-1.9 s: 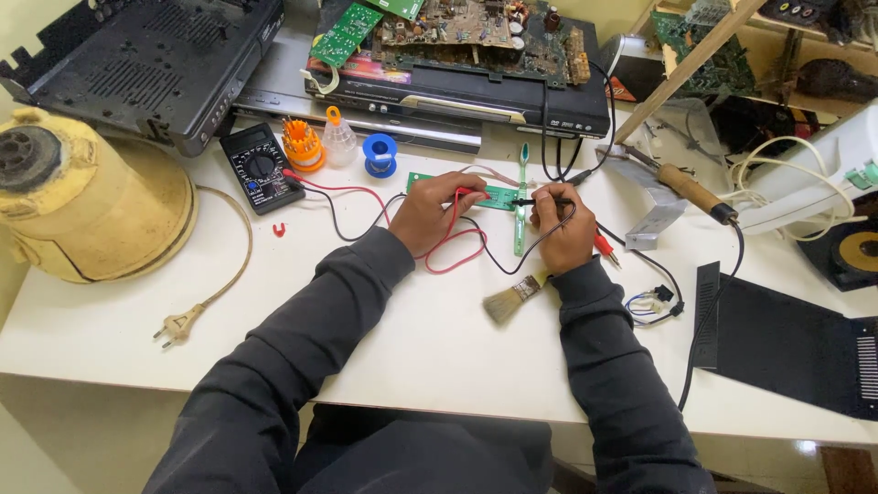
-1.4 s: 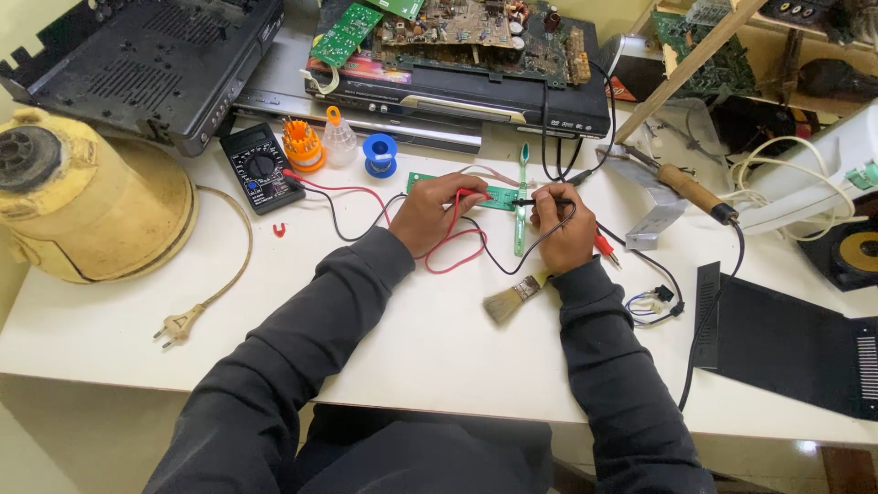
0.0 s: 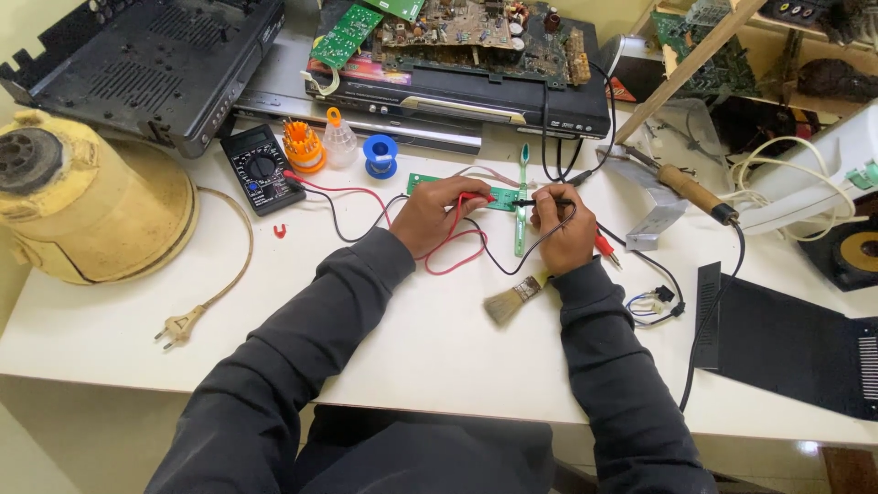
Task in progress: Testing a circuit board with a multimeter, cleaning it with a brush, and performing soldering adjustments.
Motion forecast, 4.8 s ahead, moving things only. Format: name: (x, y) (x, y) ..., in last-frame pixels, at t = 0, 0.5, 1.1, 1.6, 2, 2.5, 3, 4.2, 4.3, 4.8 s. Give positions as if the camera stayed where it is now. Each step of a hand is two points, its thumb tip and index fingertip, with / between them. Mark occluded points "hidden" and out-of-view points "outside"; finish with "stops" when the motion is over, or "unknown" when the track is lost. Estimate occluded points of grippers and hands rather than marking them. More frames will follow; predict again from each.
red multimeter probe: (475, 196) (474, 196) (474, 195) (462, 184) (458, 180) (456, 180) (453, 178) (448, 170) (449, 169) (428, 158)
black multimeter probe: (538, 203) (537, 203) (538, 202) (538, 203) (539, 202) (540, 203) (541, 203) (536, 201) (536, 200) (560, 192)
left hand: (483, 198)/(490, 189) (483, 198)/(490, 190) (482, 196)/(489, 189) (474, 184)/(480, 181) (469, 179)/(474, 174) (469, 178)/(474, 172) (465, 177)/(469, 168) (461, 171)/(453, 165) (460, 172)/(453, 165) (435, 153)/(434, 147)
right hand: (545, 192)/(537, 196) (544, 192)/(538, 196) (545, 192)/(537, 196) (545, 192)/(537, 196) (545, 192)/(537, 196) (545, 192)/(538, 197) (546, 191)/(538, 197) (544, 193)/(536, 192) (541, 195)/(536, 191) (572, 186)/(561, 186)

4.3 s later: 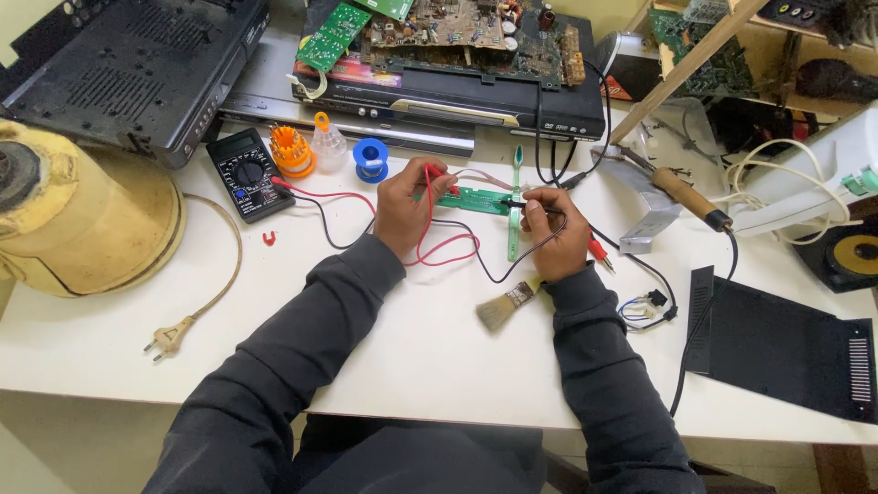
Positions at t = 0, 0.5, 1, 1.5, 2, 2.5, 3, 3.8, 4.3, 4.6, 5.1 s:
red multimeter probe: (440, 176) (418, 165) (440, 175) (450, 185) (460, 194) (467, 197) stops
black multimeter probe: (530, 206) (553, 198) (558, 207) (536, 209) stops
left hand: (451, 178)/(444, 171) (425, 160)/(425, 153) (450, 176)/(444, 162) (459, 187)/(457, 178) (469, 198)/(470, 189) (474, 200)/(480, 188) stops
right hand: (534, 201)/(529, 196) (565, 192)/(555, 191) (592, 195)/(564, 200) (551, 192)/(534, 203) stops

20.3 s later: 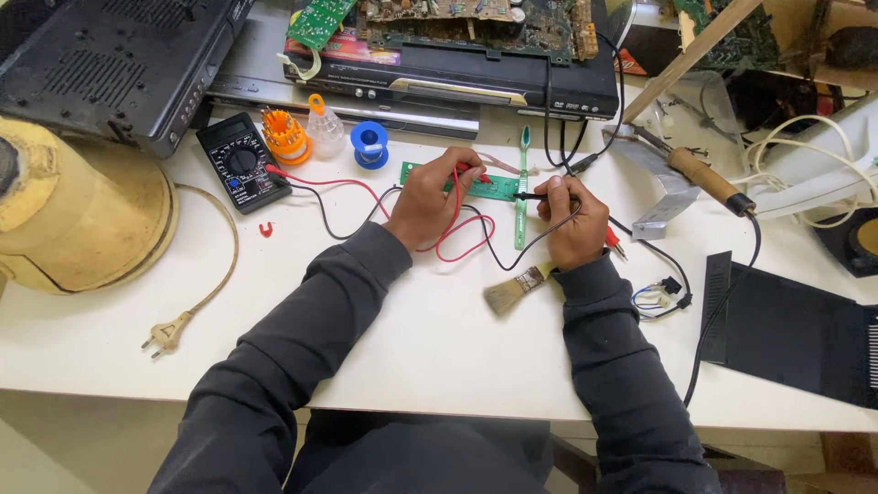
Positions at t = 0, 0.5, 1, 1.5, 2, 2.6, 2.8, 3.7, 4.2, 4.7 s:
red multimeter probe: (469, 170) (468, 169) (467, 170) (465, 169) (466, 170) (465, 169) (465, 169) (451, 157) (444, 158) (442, 166)
left hand: (476, 171)/(481, 162) (474, 169)/(478, 162) (475, 170)/(477, 163) (473, 167)/(475, 160) (473, 168)/(476, 161) (472, 167)/(473, 160) (473, 168)/(474, 160) (461, 158)/(451, 141) (455, 156)/(448, 144) (454, 165)/(444, 159)
right hand: (558, 175)/(538, 190) (558, 174)/(539, 189) (557, 175)/(539, 189) (558, 175)/(540, 189) (558, 175)/(539, 190) (558, 176)/(539, 189) (558, 176)/(540, 189) (558, 175)/(539, 190) (559, 175)/(539, 189) (525, 191)/(521, 175)

